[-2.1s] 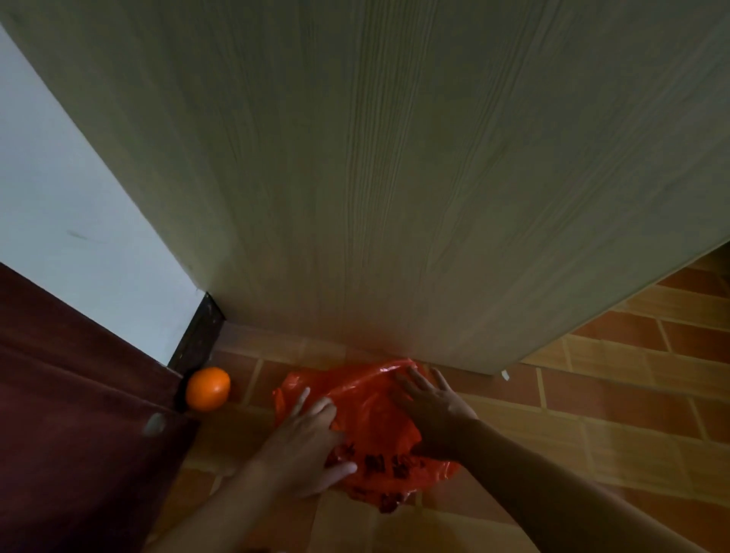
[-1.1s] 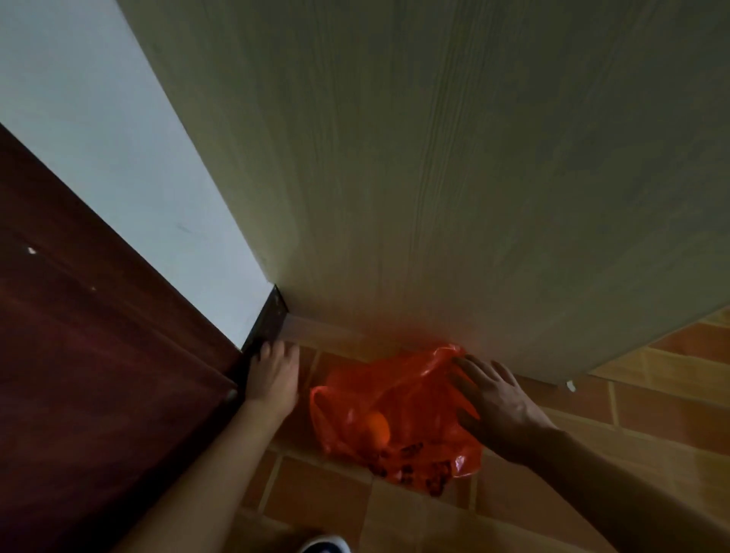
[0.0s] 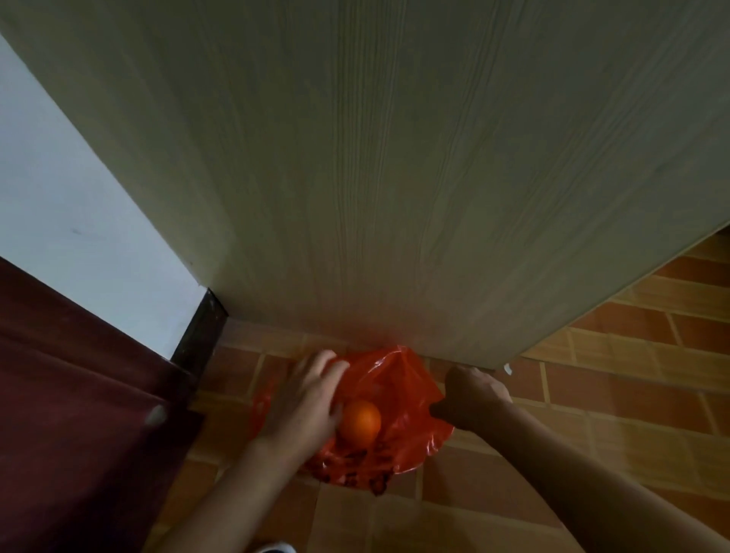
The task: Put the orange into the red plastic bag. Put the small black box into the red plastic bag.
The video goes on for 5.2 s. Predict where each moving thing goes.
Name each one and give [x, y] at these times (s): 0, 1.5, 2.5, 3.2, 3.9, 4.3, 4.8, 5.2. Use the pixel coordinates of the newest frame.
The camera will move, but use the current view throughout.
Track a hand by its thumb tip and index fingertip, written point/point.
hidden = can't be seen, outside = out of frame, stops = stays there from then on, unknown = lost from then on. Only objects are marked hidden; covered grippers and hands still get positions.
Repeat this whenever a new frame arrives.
red plastic bag: [371, 420] [377, 362] hidden hidden hidden hidden hidden hidden
orange: [360, 423] [385, 363] hidden hidden hidden hidden hidden hidden
left hand: [344, 398]/[348, 356] [327, 313]/[329, 313] unknown
right hand: [435, 401]/[449, 399] [457, 334]/[463, 333] unknown

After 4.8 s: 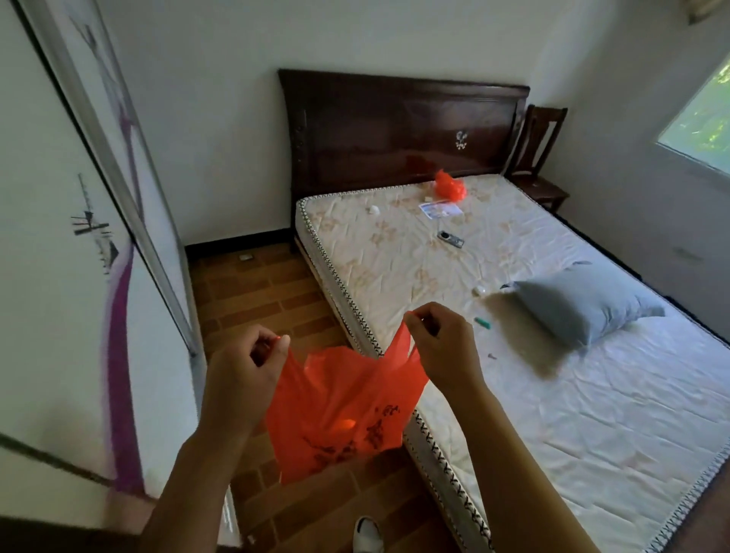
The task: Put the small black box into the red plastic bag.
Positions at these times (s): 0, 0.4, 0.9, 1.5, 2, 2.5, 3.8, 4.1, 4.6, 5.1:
red plastic bag: [342, 405] [349, 327] [325, 320] [303, 291] [288, 320] [286, 367] [290, 400] [289, 399] [281, 411] [287, 404]
orange: [343, 430] [347, 341] hidden hidden [282, 324] hidden [287, 398] stops
orange: [308, 426] [320, 354] hidden hidden [271, 336] hidden hidden hidden [272, 417] [272, 417]
left hand: [286, 340]/[281, 345] [293, 314]/[289, 322] [258, 291]/[255, 298] [253, 292]/[252, 299] [259, 327]/[258, 334] [262, 379]/[263, 380] [273, 401]/[266, 403] [267, 407]/[267, 391] [262, 424]/[259, 402] [264, 415]/[266, 399]
right hand: [408, 315]/[408, 326] [390, 283]/[390, 292] [358, 252]/[358, 260] [328, 254]/[330, 260] [309, 301]/[311, 303] [303, 350]/[305, 353] [298, 416]/[292, 413] [290, 406]/[281, 405] [296, 405]/[284, 392] [291, 379]/[285, 366]

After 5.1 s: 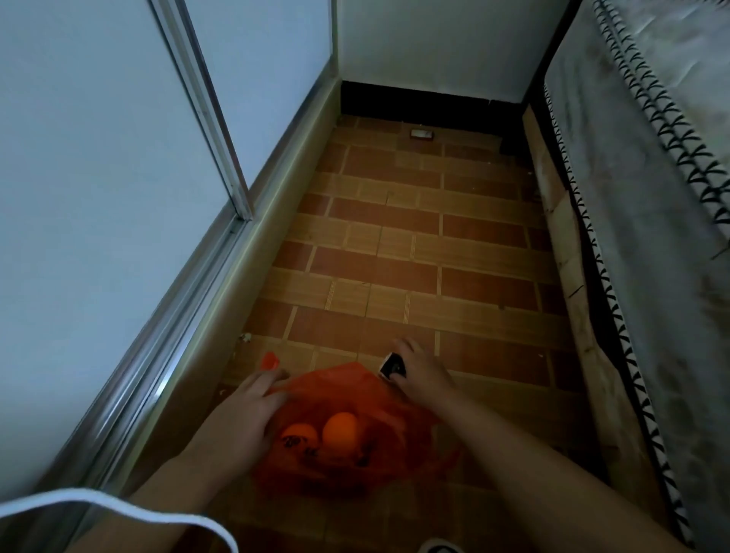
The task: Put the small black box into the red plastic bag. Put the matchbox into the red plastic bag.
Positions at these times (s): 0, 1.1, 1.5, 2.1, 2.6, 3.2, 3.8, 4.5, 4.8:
red plastic bag: [346, 433] [324, 433] [328, 422] [343, 392] [349, 334] hidden hidden hidden hidden
small black box: [392, 367] [328, 397] [327, 392] hidden hidden hidden hidden hidden hidden
left hand: [279, 425]/[305, 389] [266, 404]/[291, 374] [232, 362]/[243, 315] [258, 322]/[253, 336] [260, 262]/[258, 295] unknown
right hand: [391, 371]/[394, 335] [357, 415]/[350, 374] [432, 396]/[436, 411] [437, 326]/[431, 341] [454, 253]/[447, 269] unknown

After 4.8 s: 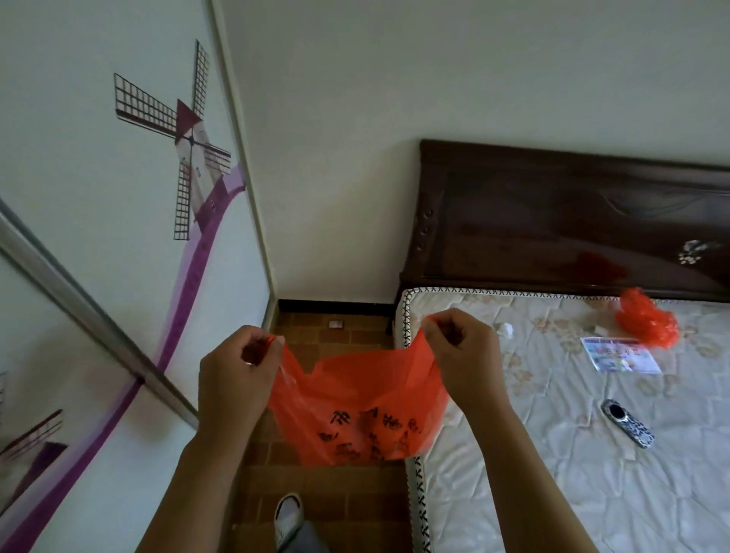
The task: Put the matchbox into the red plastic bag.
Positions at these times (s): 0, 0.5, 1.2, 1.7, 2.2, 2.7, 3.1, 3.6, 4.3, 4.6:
red plastic bag: [357, 405] [364, 275] [360, 237] [323, 261] [322, 300] [327, 317] [330, 322] [331, 345] [326, 348] [326, 350]
orange: hidden hidden hidden [330, 275] [325, 309] [332, 327] [335, 335] [335, 350] stops
orange: hidden hidden hidden [310, 265] [310, 302] [315, 321] hidden hidden hidden hidden
small black box: [377, 392] [378, 295] [362, 256] [323, 272] [320, 307] [326, 326] [331, 327] [328, 344] stops
left hand: [280, 341]/[275, 340] [320, 257]/[319, 263] [321, 230]/[320, 230] [299, 262]/[297, 261] [302, 297]/[301, 299] [305, 308]/[303, 309] [327, 324]/[328, 313] [324, 350]/[318, 334] [319, 347]/[321, 339] [317, 345]/[310, 345]
right hand: [427, 321]/[422, 331] [415, 242]/[414, 251] [396, 227]/[395, 229] [348, 258]/[346, 259] [342, 301]/[341, 302] [350, 306]/[350, 305] [335, 314]/[333, 305] [344, 352]/[344, 345] [347, 349]/[338, 336] [350, 355]/[346, 339]

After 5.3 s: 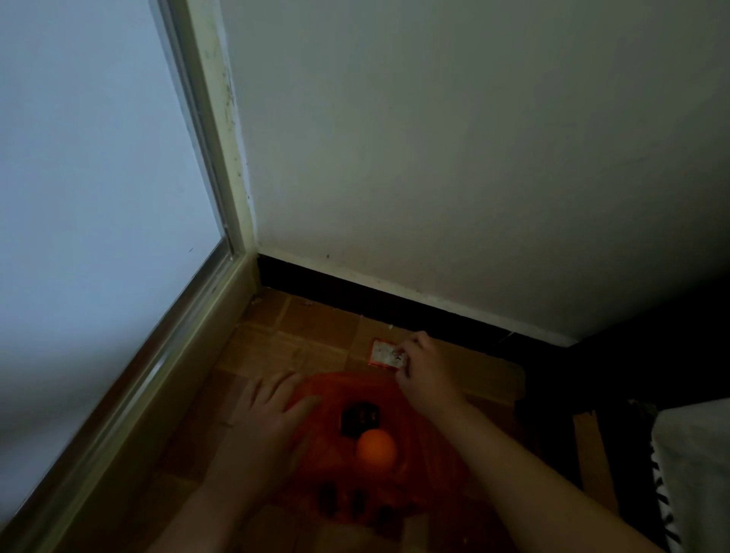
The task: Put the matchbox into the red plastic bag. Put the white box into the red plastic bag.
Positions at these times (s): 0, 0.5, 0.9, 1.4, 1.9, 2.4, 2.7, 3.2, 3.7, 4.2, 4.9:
red plastic bag: [365, 447] [354, 441] [361, 444] [356, 449] [347, 465] [370, 460] [362, 459] [343, 442] [387, 361] hidden hidden
orange: [376, 450] [376, 450] [376, 450] [376, 450] [376, 450] [376, 450] [379, 468] [374, 415] [395, 412] outside hidden
orange: hidden hidden hidden hidden hidden hidden [311, 487] [292, 470] [324, 390] hidden hidden
small black box: [360, 420] [360, 420] [360, 420] [360, 420] [360, 420] [360, 420] [357, 443] [344, 404] [359, 400] [699, 52] hidden
red and white matchbox: [388, 355] [385, 355] [393, 362] [389, 376] [349, 473] [349, 473] hidden hidden hidden hidden hidden
left hand: [310, 432]/[318, 401] [289, 436]/[297, 387] [281, 433]/[293, 391] [287, 419]/[297, 391] [269, 432]/[285, 406] [283, 424]/[287, 419] [272, 410]/[282, 395] [259, 413]/[250, 365] [252, 296]/[269, 279] unknown
right hand: [402, 365]/[398, 348] [397, 377]/[389, 342] [400, 384]/[400, 345] [400, 412]/[397, 370] [391, 456]/[386, 411] [464, 419]/[466, 428] [439, 350]/[442, 366] [418, 378]/[432, 393] [471, 283]/[489, 322] unknown

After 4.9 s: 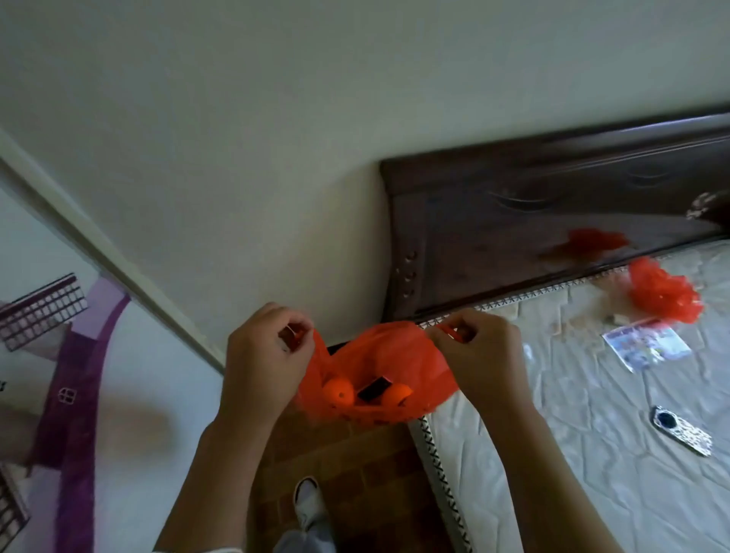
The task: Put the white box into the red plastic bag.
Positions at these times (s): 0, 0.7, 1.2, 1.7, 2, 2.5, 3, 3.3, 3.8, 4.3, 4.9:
red plastic bag: [374, 374] [717, 472] outside outside hidden hidden hidden hidden hidden hidden hidden
orange: [397, 398] [588, 519] outside hidden hidden hidden hidden hidden hidden hidden hidden
orange: [338, 393] [563, 465] outside hidden hidden hidden hidden hidden hidden hidden hidden
small black box: [373, 389] [642, 468] outside hidden hidden hidden hidden hidden hidden hidden hidden
left hand: [310, 337]/[309, 328] [647, 329]/[665, 326] outside outside unknown
right hand: [429, 333]/[436, 336] outside outside unknown

